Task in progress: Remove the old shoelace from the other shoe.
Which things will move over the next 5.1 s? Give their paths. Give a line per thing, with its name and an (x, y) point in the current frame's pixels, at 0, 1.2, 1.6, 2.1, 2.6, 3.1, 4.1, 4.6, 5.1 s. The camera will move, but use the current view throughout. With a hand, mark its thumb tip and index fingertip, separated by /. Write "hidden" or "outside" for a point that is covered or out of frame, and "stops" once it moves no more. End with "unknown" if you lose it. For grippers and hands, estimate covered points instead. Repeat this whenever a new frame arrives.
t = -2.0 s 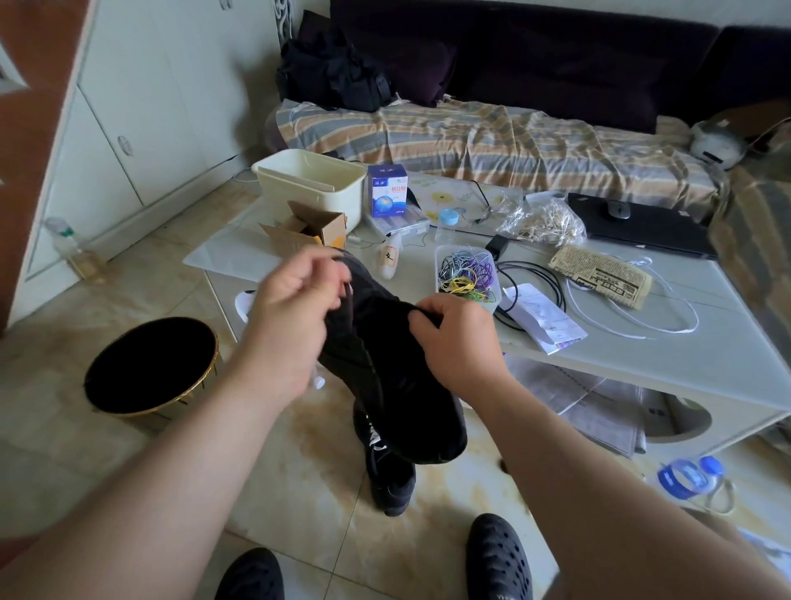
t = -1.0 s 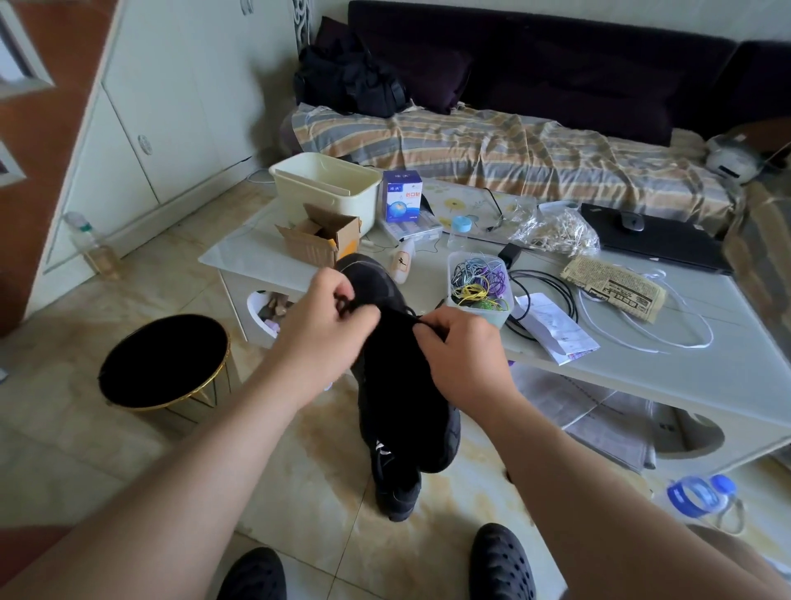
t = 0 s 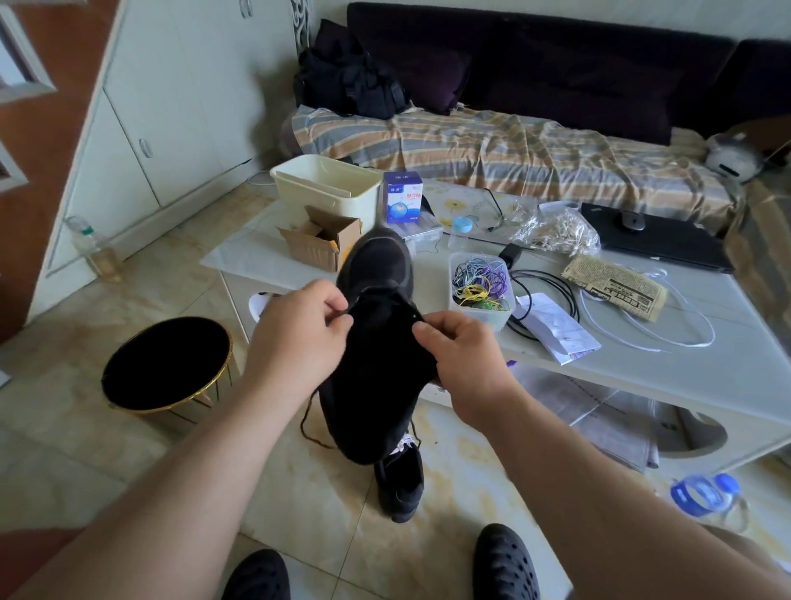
black sneaker: (374, 353) (396, 377) (396, 378) (402, 371) (414, 373) (404, 380) (409, 372) (429, 340) (408, 374)
black shoelace: (346, 317) (394, 312) (394, 314) (338, 438) (366, 416) (343, 441) (351, 411) (332, 281) (356, 432)
left hand: (347, 315)/(341, 305) (391, 319)/(392, 306) (393, 311)/(387, 312) (393, 307)/(396, 307) (412, 303)/(395, 296) (393, 320)/(384, 320) (384, 324)/(386, 337) (268, 277)/(270, 285) (406, 317)/(398, 317)
right hand: (419, 327)/(412, 333) (408, 311)/(408, 319) (417, 314)/(413, 330) (427, 308)/(425, 327) (427, 306)/(427, 318) (418, 313)/(420, 330) (433, 312)/(433, 327) (478, 297)/(474, 319) (427, 308)/(423, 321)

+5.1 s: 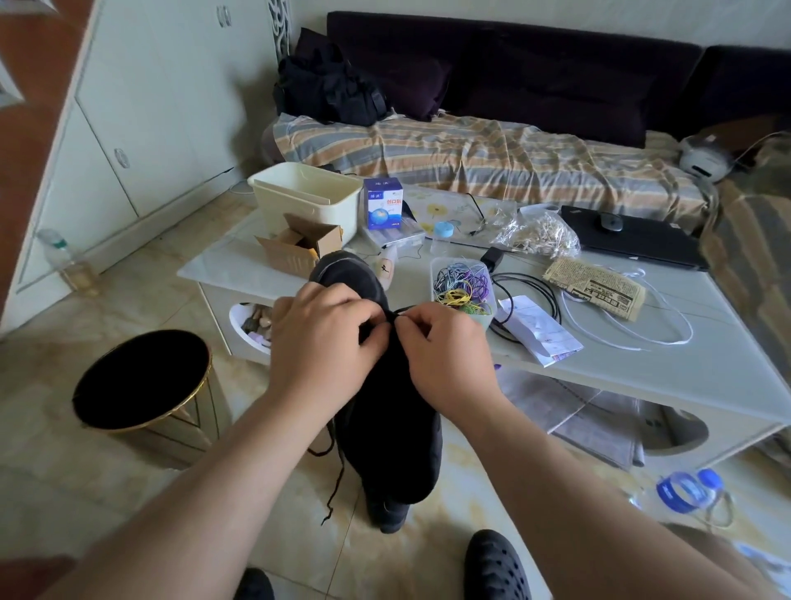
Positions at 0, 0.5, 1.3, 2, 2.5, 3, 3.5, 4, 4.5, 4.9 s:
black sneaker: (387, 384) (390, 355) (366, 404) (366, 371) (385, 409) (370, 379) (364, 375) (375, 400) (364, 377) (384, 394)
black shoelace: (334, 445) (320, 327) (368, 343) (404, 314) (378, 338) (405, 331) (420, 319) (365, 333) (417, 365) (383, 331)
left hand: (382, 325)/(375, 325) (350, 312)/(317, 301) (360, 343)/(364, 337) (341, 338)/(335, 323) (369, 356)/(367, 346) (350, 338)/(344, 330) (339, 333)/(335, 326) (356, 346)/(354, 337) (338, 338)/(334, 330) (367, 355)/(368, 342)
right hand: (404, 315)/(401, 329) (435, 318)/(430, 333) (383, 351)/(382, 344) (452, 316)/(457, 322) (391, 342)/(386, 337) (422, 315)/(413, 287) (488, 319)/(483, 328) (375, 337)/(373, 337) (408, 318)/(405, 310) (392, 327)/(396, 326)

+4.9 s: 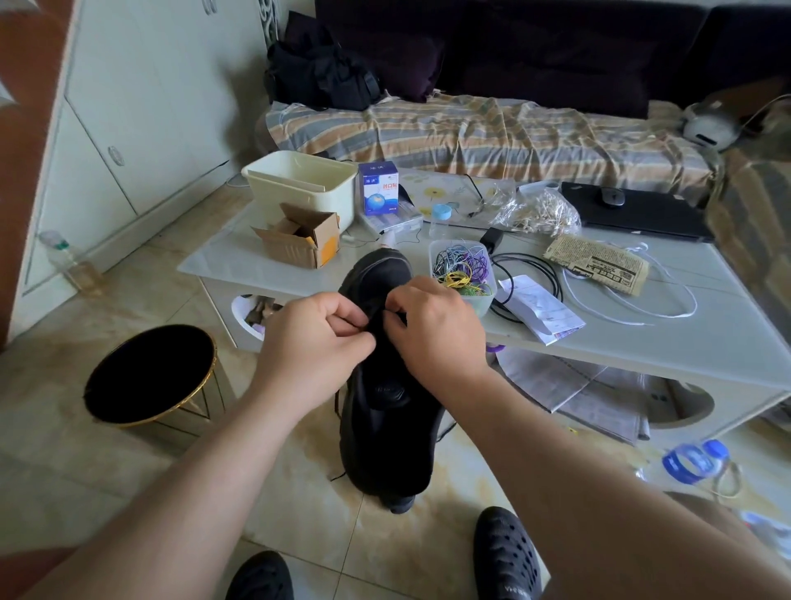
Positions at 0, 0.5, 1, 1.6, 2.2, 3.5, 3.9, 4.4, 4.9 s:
black sneaker: (383, 377) (363, 365) (363, 356) (355, 354) (383, 372) (378, 377) (377, 375) (353, 351) (369, 340)
black shoelace: (381, 315) (367, 309) (368, 299) (409, 303) (383, 302) (364, 311) (432, 385) (425, 353) (331, 303)
left hand: (365, 339)/(366, 326) (355, 315)/(357, 305) (352, 308)/(355, 303) (332, 311)/(334, 304) (357, 320)/(362, 314) (353, 325)/(359, 321) (352, 325)/(357, 321) (319, 311)/(319, 303) (329, 324)/(329, 303)
right hand: (390, 311)/(394, 309) (377, 316)/(389, 320) (386, 323)/(399, 326) (466, 300)/(464, 303) (407, 301)/(407, 300) (376, 325)/(378, 308) (409, 314)/(414, 316) (430, 292)/(434, 311) (395, 301)/(391, 307)

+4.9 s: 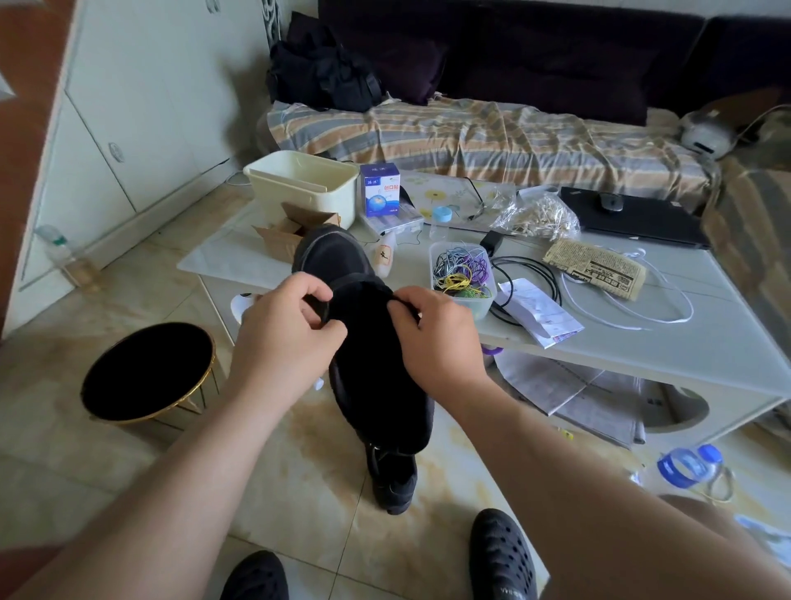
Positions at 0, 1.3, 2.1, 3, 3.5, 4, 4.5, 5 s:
black sneaker: (371, 340) (402, 391) (397, 394) (403, 414) (410, 402) (397, 419) (388, 416) (317, 421)
black shoelace: (334, 303) (337, 404) (372, 315) (396, 318) (395, 291) (332, 411) (351, 363) (253, 333)
left hand: (332, 323)/(332, 303) (383, 341)/(382, 303) (369, 314)/(361, 326) (388, 352)/(396, 321) (368, 274)/(375, 272) (381, 326)/(378, 320) (351, 327)/(359, 325) (248, 275)/(260, 302)
right hand: (398, 301)/(394, 308) (407, 334)/(415, 337) (413, 328)/(421, 339) (396, 341)/(393, 335) (428, 344)/(428, 357) (401, 352)/(402, 357) (393, 345)/(398, 357) (336, 361)/(342, 367)

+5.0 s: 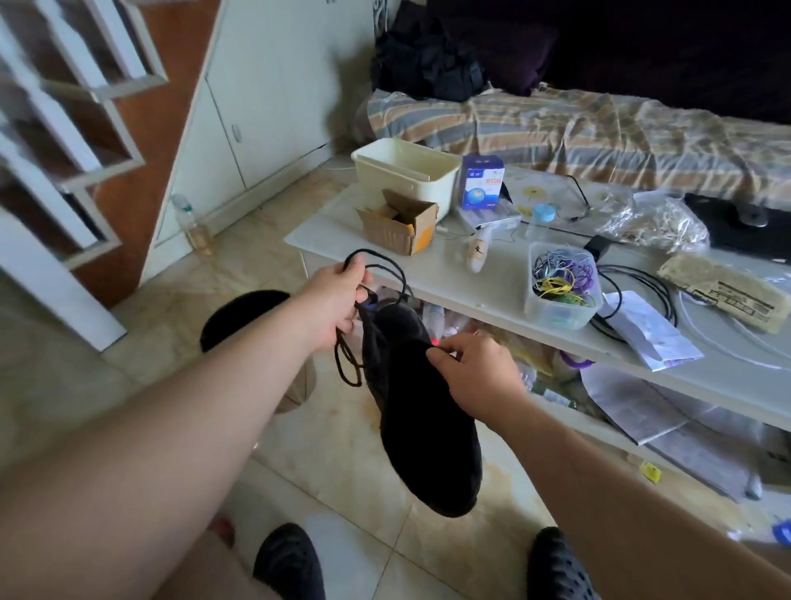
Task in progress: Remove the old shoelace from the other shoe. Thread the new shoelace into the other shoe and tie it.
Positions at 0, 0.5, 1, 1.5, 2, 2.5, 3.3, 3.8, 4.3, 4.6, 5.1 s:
black sneaker: (418, 402) (333, 411) (278, 402) (174, 454) (304, 473) (405, 502) (442, 550) (442, 550) (446, 550) (416, 514) (397, 455)
black shoelace: (358, 309) (247, 287) hidden hidden hidden hidden hidden hidden hidden hidden hidden
white shoelace: hidden hidden (45, 561) (51, 565) (151, 473) (356, 462) (386, 450) (400, 466) (405, 446) (464, 450) (495, 367)
left hand: (360, 255)/(369, 282) (226, 266)/(239, 277) (184, 347)/(195, 335) outside/(74, 558) (218, 419)/(226, 413) (401, 381)/(418, 383) (427, 399)/(428, 389) (444, 466)/(447, 472) (452, 534)/(441, 523) (424, 475)/(428, 476) (421, 417)/(441, 409)
right hand: (432, 348)/(435, 354) (351, 366)/(352, 375) (310, 359)/(313, 370) (225, 395)/(234, 396) (339, 426)/(340, 424) (436, 485)/(417, 485) (433, 417)/(423, 414) (493, 424)/(485, 430) (483, 440)/(480, 456) (465, 409)/(461, 421) (559, 338)/(556, 358)

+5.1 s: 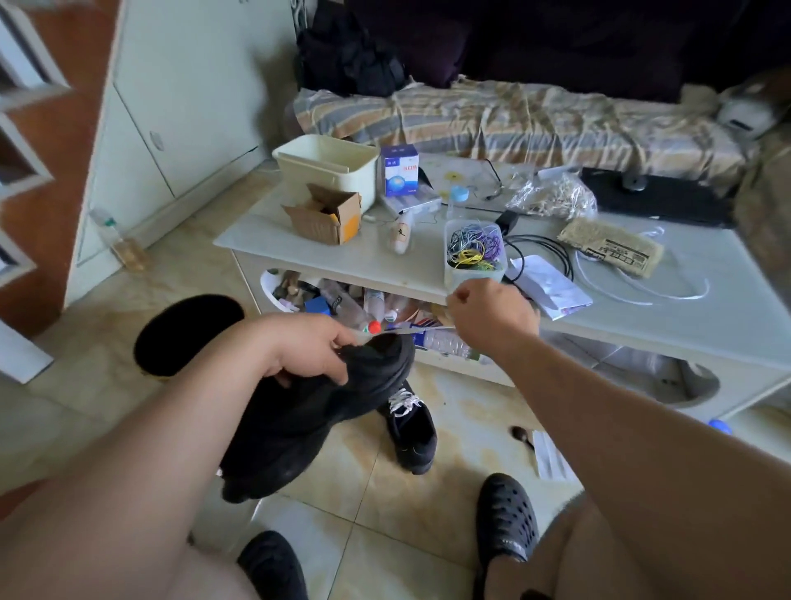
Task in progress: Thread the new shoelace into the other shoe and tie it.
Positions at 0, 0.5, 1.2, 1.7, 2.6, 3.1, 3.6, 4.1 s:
black sneaker: (315, 411) (345, 338) (370, 251) (360, 232) (350, 224) (360, 226) (380, 238) (399, 283)
white shoelace: (408, 329) (412, 456) (408, 394) (401, 395) (410, 393) (409, 395) (409, 399) (422, 409)
left hand: (345, 381)/(361, 371) (363, 321)/(369, 304) (407, 287)/(395, 239) (389, 294)/(375, 232) (374, 291)/(367, 224) (383, 295)/(381, 229) (399, 289)/(387, 235) (412, 301)/(411, 236)
right hand: (460, 297)/(461, 315) (394, 306)/(395, 323) (406, 270)/(410, 282) (400, 247)/(392, 243) (395, 234)/(394, 230) (401, 235)/(395, 242) (402, 234)/(405, 218) (408, 231)/(405, 233)

